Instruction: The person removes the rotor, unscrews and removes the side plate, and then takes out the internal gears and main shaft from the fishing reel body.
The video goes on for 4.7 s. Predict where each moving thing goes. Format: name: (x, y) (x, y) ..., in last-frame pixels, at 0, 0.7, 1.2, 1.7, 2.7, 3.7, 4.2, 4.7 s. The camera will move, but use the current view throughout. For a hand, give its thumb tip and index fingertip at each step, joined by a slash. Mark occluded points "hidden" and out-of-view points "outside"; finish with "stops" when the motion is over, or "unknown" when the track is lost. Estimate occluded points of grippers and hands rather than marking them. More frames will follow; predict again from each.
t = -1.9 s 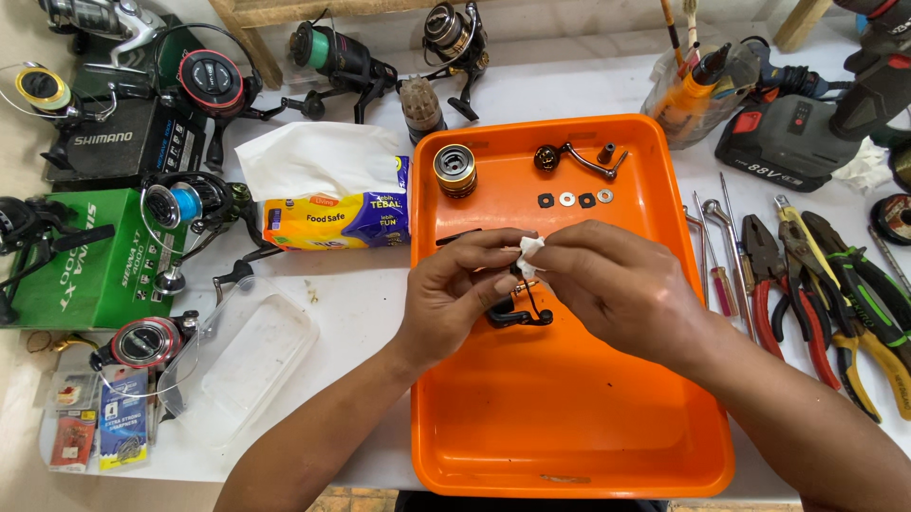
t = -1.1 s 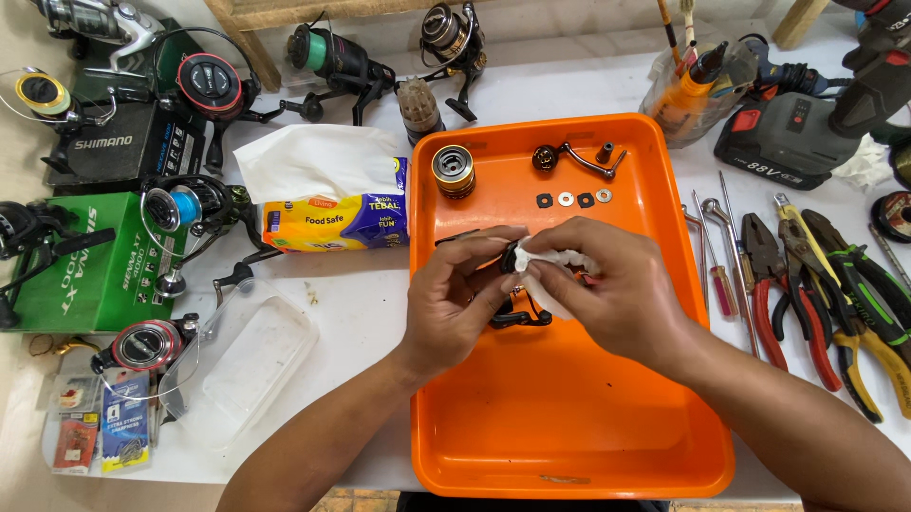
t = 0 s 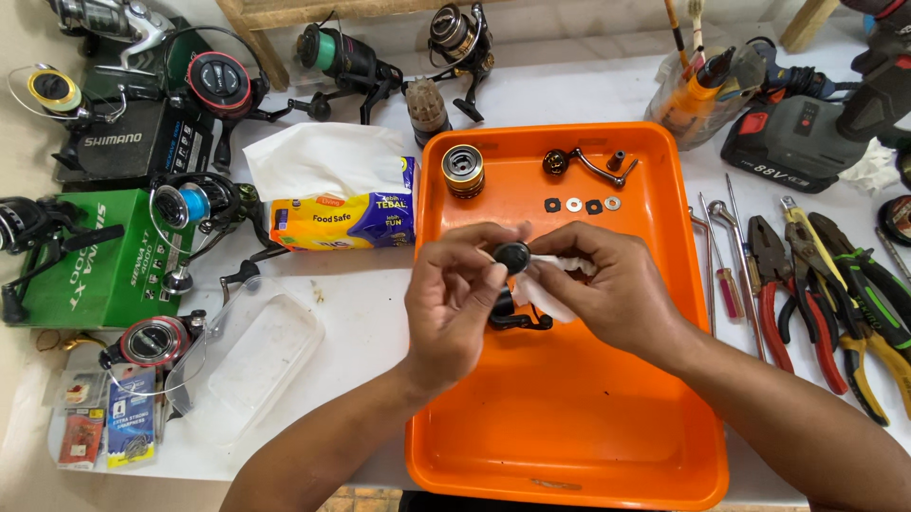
white tissue: (545, 289) (550, 275) (553, 264) (536, 254) (533, 263) (530, 262) (549, 281) (529, 262)
left hand: (505, 269)/(490, 265) (510, 261)/(493, 243) (522, 274)/(499, 238) (519, 271)/(510, 229) (528, 280)/(518, 250) (527, 282)/(518, 259) (522, 277)/(511, 258) (529, 283)/(520, 260)
right hand: (537, 268)/(531, 253) (541, 257)/(542, 237) (543, 257)/(540, 241) (541, 256)/(530, 248) (540, 259)/(529, 258) (549, 261)/(526, 279) (535, 269)/(535, 251) (547, 259)/(529, 275)

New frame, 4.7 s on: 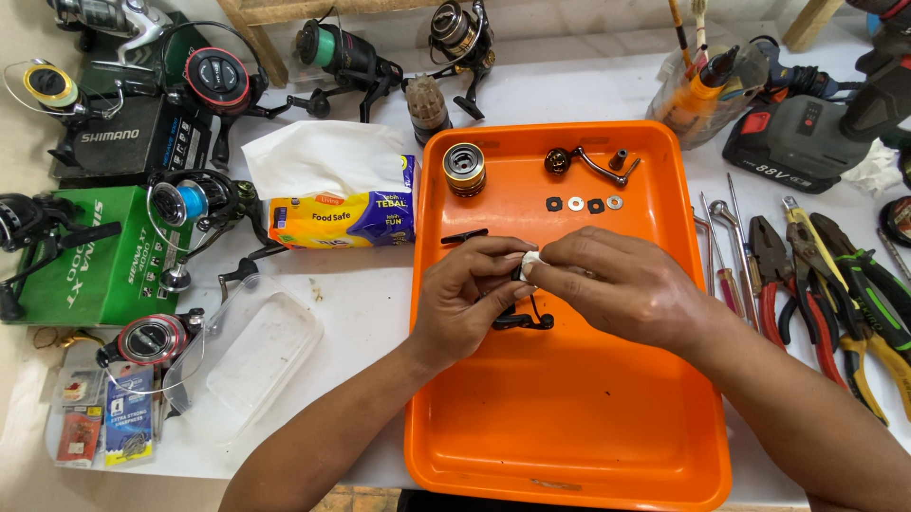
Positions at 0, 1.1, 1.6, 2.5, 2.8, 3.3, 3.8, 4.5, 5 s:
white tissue: (531, 263) (539, 271) (547, 278) (569, 236) (567, 247) (540, 275) (541, 274) (534, 277) (532, 278)
round black drag knob: (518, 269) (516, 267) (517, 270) (495, 239) (503, 248) (509, 252) (517, 256) (510, 263) (507, 247)
left hand: (530, 284)/(521, 261) (525, 281)/(512, 264) (523, 280)/(515, 261) (482, 236)/(489, 215) (488, 242)/(494, 232) (499, 249)/(498, 239) (514, 266)/(506, 251) (527, 284)/(501, 224) (531, 289)/(497, 208)
right hand: (549, 261)/(531, 277) (536, 267)/(529, 257) (535, 270)/(530, 261) (562, 217)/(568, 199) (557, 227)/(560, 208) (535, 259)/(538, 242) (538, 260)/(536, 244) (531, 264)/(531, 250) (536, 276)/(538, 253)

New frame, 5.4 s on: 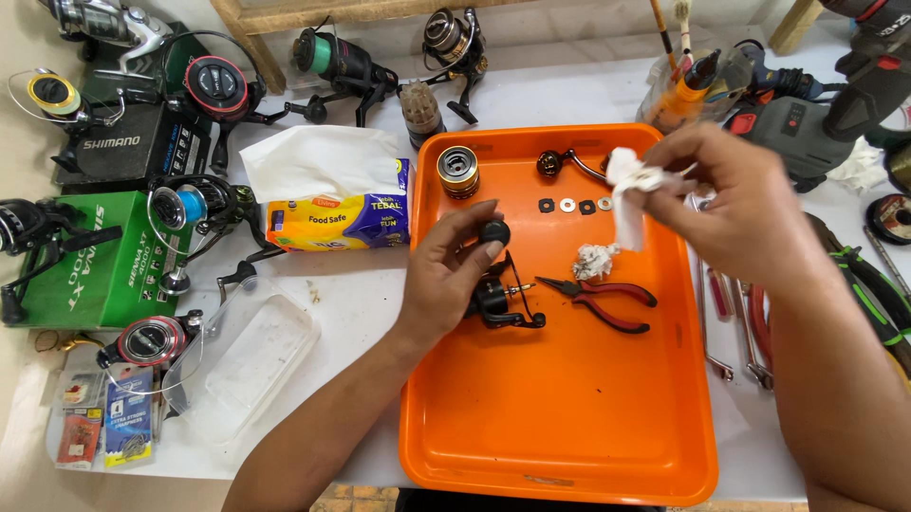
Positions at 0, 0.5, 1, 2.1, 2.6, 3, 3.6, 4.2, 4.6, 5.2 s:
white tissue: (632, 188) (696, 175) (699, 168) (686, 165) (664, 163) (637, 199) (585, 269) (562, 265) (544, 285) (527, 273)
round black drag knob: (494, 233) (518, 174) hidden (501, 179) stops
small dark cylindrical handle sleeve: (608, 162) (608, 162) (608, 162) (608, 162) (608, 162) (607, 164) (535, 275) (506, 291) (495, 292) (492, 302)
left hand: (498, 247)/(494, 205) (535, 181)/(518, 175) (525, 187)/(508, 173) (505, 308)/(492, 249) (495, 311)/(485, 246) (496, 307)/(484, 247) (517, 292)/(508, 237) (513, 299)/(511, 274) (504, 301)/(499, 274) (538, 315)/(519, 301)
right hand: (644, 191)/(651, 169) (713, 167)/(719, 145) (705, 161)/(724, 142) (699, 171)/(681, 161) (673, 174)/(644, 157) (615, 165)/(623, 140) (547, 260)/(523, 269) (568, 283)/(552, 237) (532, 294)/(521, 253) (522, 260)/(544, 256)

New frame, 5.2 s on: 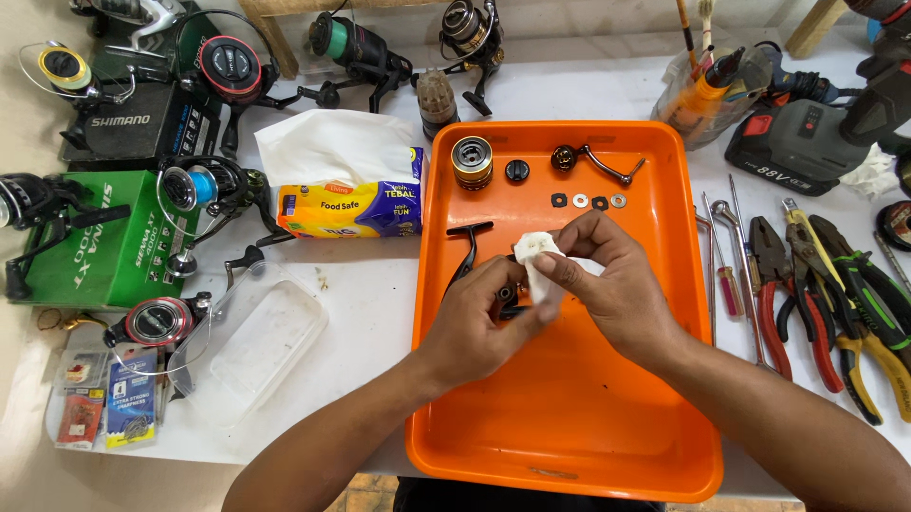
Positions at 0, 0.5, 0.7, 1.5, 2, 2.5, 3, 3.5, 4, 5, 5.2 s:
white tissue: (541, 266) (541, 283) (541, 284) (540, 306) (547, 304) (552, 295) (555, 297) (546, 304) (552, 291) stops
small dark cylindrical handle sleeve: (507, 293) (482, 288) (474, 285) (474, 293) (474, 299) (489, 299) (504, 300) (509, 299) stops
left hand: (553, 308)/(533, 293) (520, 279)/(525, 291) (510, 275)/(514, 283) (508, 280)/(496, 310) (521, 307)/(513, 309) (520, 287)/(519, 297) (516, 308)/(514, 290) (518, 310)/(511, 286) (523, 301)/(517, 278) (509, 299)/(515, 284) (510, 307)/(520, 297)
right hand: (537, 253)/(558, 250) (524, 302)/(520, 255) (531, 287)/(523, 271) (521, 300)/(519, 297) (529, 294)/(522, 293) (533, 294)/(525, 281) (535, 295)/(533, 293) (531, 290)/(530, 298) (538, 287)/(532, 281) (534, 287)/(530, 288) (528, 296)/(524, 301)

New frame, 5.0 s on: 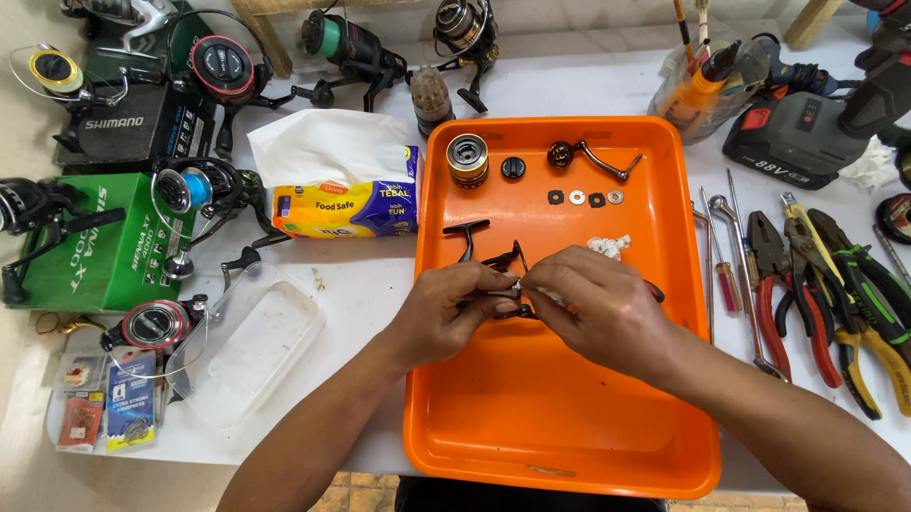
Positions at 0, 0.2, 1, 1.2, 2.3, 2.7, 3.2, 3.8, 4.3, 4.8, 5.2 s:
white tissue: (547, 296) (546, 295) (546, 290) (539, 296) (504, 325) (541, 280) (514, 301) hidden hidden (581, 338) (575, 294)
small dark cylindrical handle sleeve: (507, 290) (510, 296) (506, 289) (508, 292) (491, 297) (484, 299) (502, 303) (509, 295) (510, 289) (498, 279) (487, 270)
left hand: (506, 297)/(512, 283) (507, 306)/(517, 295) (510, 298)/(515, 284) (504, 289)/(517, 285) (522, 283)/(492, 336) (477, 264)/(501, 302) (497, 279)/(501, 305) (502, 284)/(503, 296) (507, 294)/(512, 292) (520, 320)/(506, 339) (483, 276)/(476, 251)
right hand: (531, 286)/(527, 287) (524, 295)/(521, 300) (527, 282)/(525, 280) (523, 286)/(521, 291) (505, 343)/(510, 340) (535, 277)/(534, 271) (525, 298)/(522, 308) (522, 289)/(519, 299) (526, 275)/(525, 287) (530, 319)/(538, 322) (541, 259)/(536, 256)

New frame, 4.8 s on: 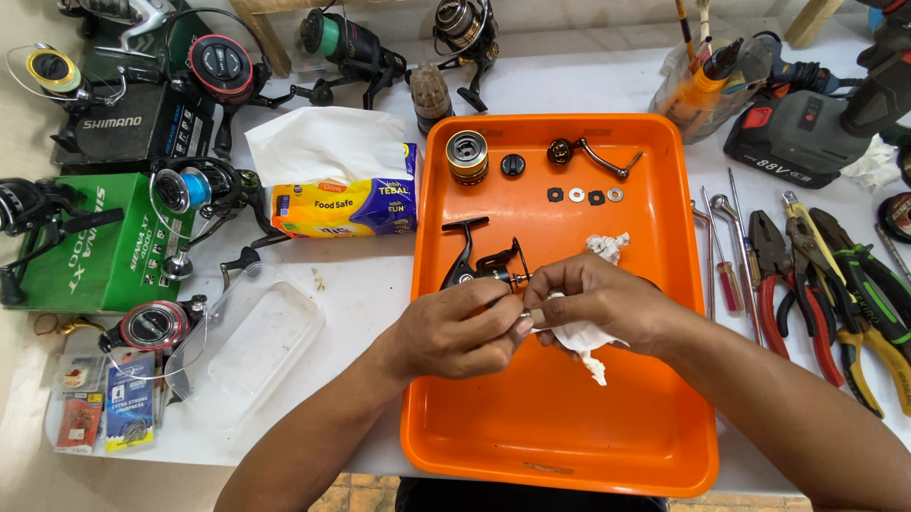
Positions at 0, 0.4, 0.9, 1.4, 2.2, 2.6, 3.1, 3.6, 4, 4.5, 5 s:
white tissue: (584, 337) (578, 293) (569, 277) (554, 286) (536, 295) (530, 294) (530, 303) (531, 298) (533, 290) (546, 292) (547, 293)
small dark cylindrical handle sleeve: (500, 278) (489, 269) (495, 280) (507, 284) hidden hidden hidden hidden hidden (498, 293) (510, 297)
left hand: (523, 319)/(508, 339) (485, 274)/(478, 250) (498, 281)/(502, 267) (506, 287)/(508, 270) (512, 278)/(513, 275) (510, 297)/(519, 292) (503, 298)/(513, 295) (519, 291)/(512, 303) (512, 284)/(510, 295) (501, 307)/(512, 272) (525, 315)/(512, 288)
right hand: (533, 318)/(540, 321) (544, 257)/(539, 255) (540, 256)/(536, 247) (527, 279)/(523, 273) (524, 282)/(517, 261) (528, 278)/(522, 264) (522, 289)/(517, 278) (525, 298)/(514, 277) (521, 292)/(515, 270) (530, 287)/(519, 280) (533, 291)/(522, 290)

